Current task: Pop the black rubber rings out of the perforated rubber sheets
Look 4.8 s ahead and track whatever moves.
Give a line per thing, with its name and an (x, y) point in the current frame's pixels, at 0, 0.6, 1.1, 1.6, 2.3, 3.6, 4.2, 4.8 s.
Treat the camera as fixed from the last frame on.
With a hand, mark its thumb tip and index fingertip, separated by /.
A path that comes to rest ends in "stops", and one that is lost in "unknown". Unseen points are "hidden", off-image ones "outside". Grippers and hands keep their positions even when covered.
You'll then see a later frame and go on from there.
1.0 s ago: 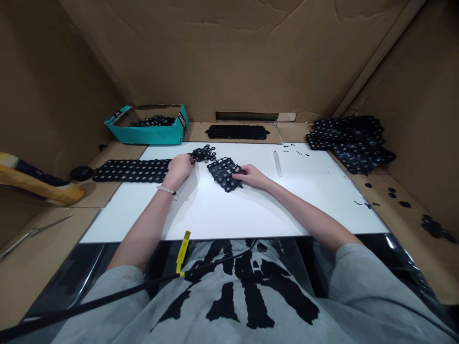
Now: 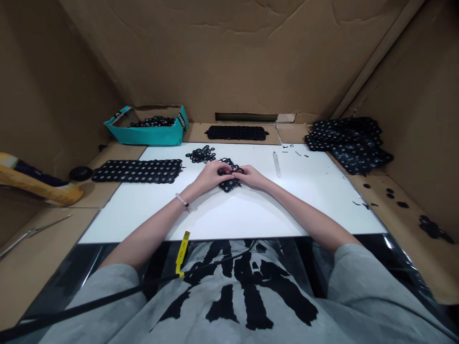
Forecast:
left hand: (233, 176)/(232, 172) (207, 154)/(207, 155) (211, 157)/(211, 156) (233, 176)/(234, 175) (229, 166)/(227, 166) (231, 179)/(226, 173) (233, 177)/(228, 174) (231, 176)/(230, 175)

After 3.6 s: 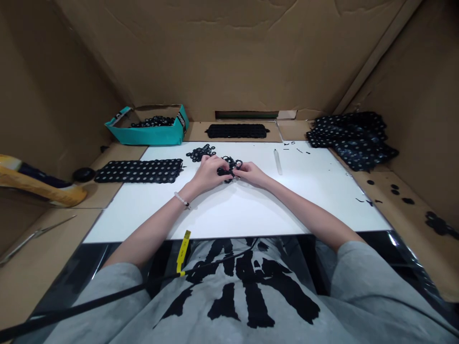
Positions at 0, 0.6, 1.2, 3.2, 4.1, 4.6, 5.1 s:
left hand: (232, 177)/(227, 172) (234, 176)/(229, 172) (231, 174)/(231, 173) (200, 154)/(200, 153) (223, 167)/(222, 162) (194, 150)/(192, 146) (230, 169)/(229, 165)

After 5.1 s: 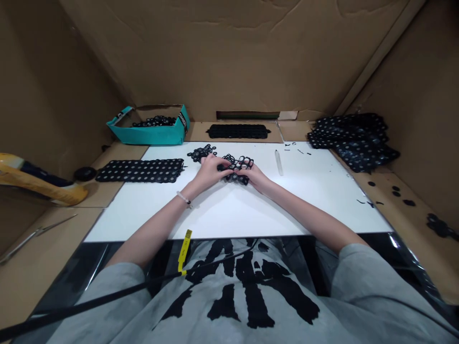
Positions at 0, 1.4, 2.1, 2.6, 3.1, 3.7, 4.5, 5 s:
left hand: (231, 169)/(230, 165) (235, 173)/(232, 171) (202, 153)/(201, 149) (233, 173)/(232, 172) (194, 156)/(193, 151) (192, 154)/(193, 153) (233, 172)/(232, 169) (217, 160)/(219, 159)

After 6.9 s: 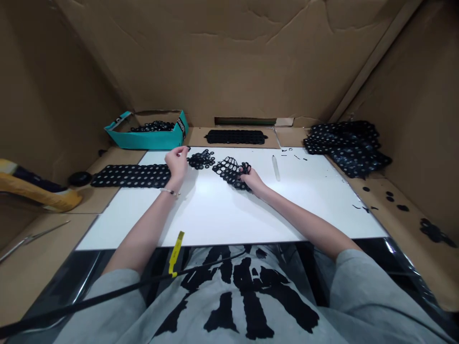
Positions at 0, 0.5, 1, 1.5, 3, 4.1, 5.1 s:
left hand: (193, 151)/(196, 153) (229, 176)/(227, 172) (228, 175)/(228, 179) (221, 171)/(221, 167) (197, 171)/(199, 170) (202, 170)/(201, 169) (204, 165)/(204, 162)

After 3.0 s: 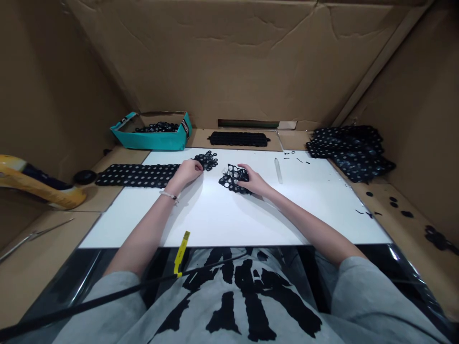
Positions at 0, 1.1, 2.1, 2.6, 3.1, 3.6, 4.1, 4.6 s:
left hand: (200, 171)/(202, 171) (204, 170)/(204, 169) (207, 165)/(207, 162) (232, 180)/(229, 178) (234, 182)/(232, 177) (228, 175)/(227, 176) (234, 176)/(231, 172) (227, 174)/(227, 173)

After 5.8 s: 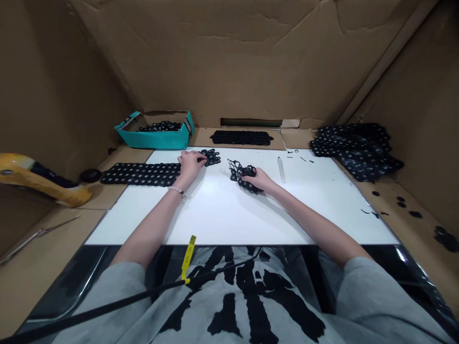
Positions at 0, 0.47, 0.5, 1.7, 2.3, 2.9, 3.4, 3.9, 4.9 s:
left hand: (207, 160)/(207, 159) (238, 180)/(237, 177) (238, 180)/(237, 177) (238, 180)/(234, 180) (233, 175)/(230, 178) (212, 162)/(210, 157) (238, 176)/(236, 174) stops
right hand: (240, 178)/(242, 178) (240, 177)/(240, 175) (240, 177)/(239, 175) (240, 171)/(240, 169) (238, 176)/(241, 174) (242, 176)/(242, 171) stops

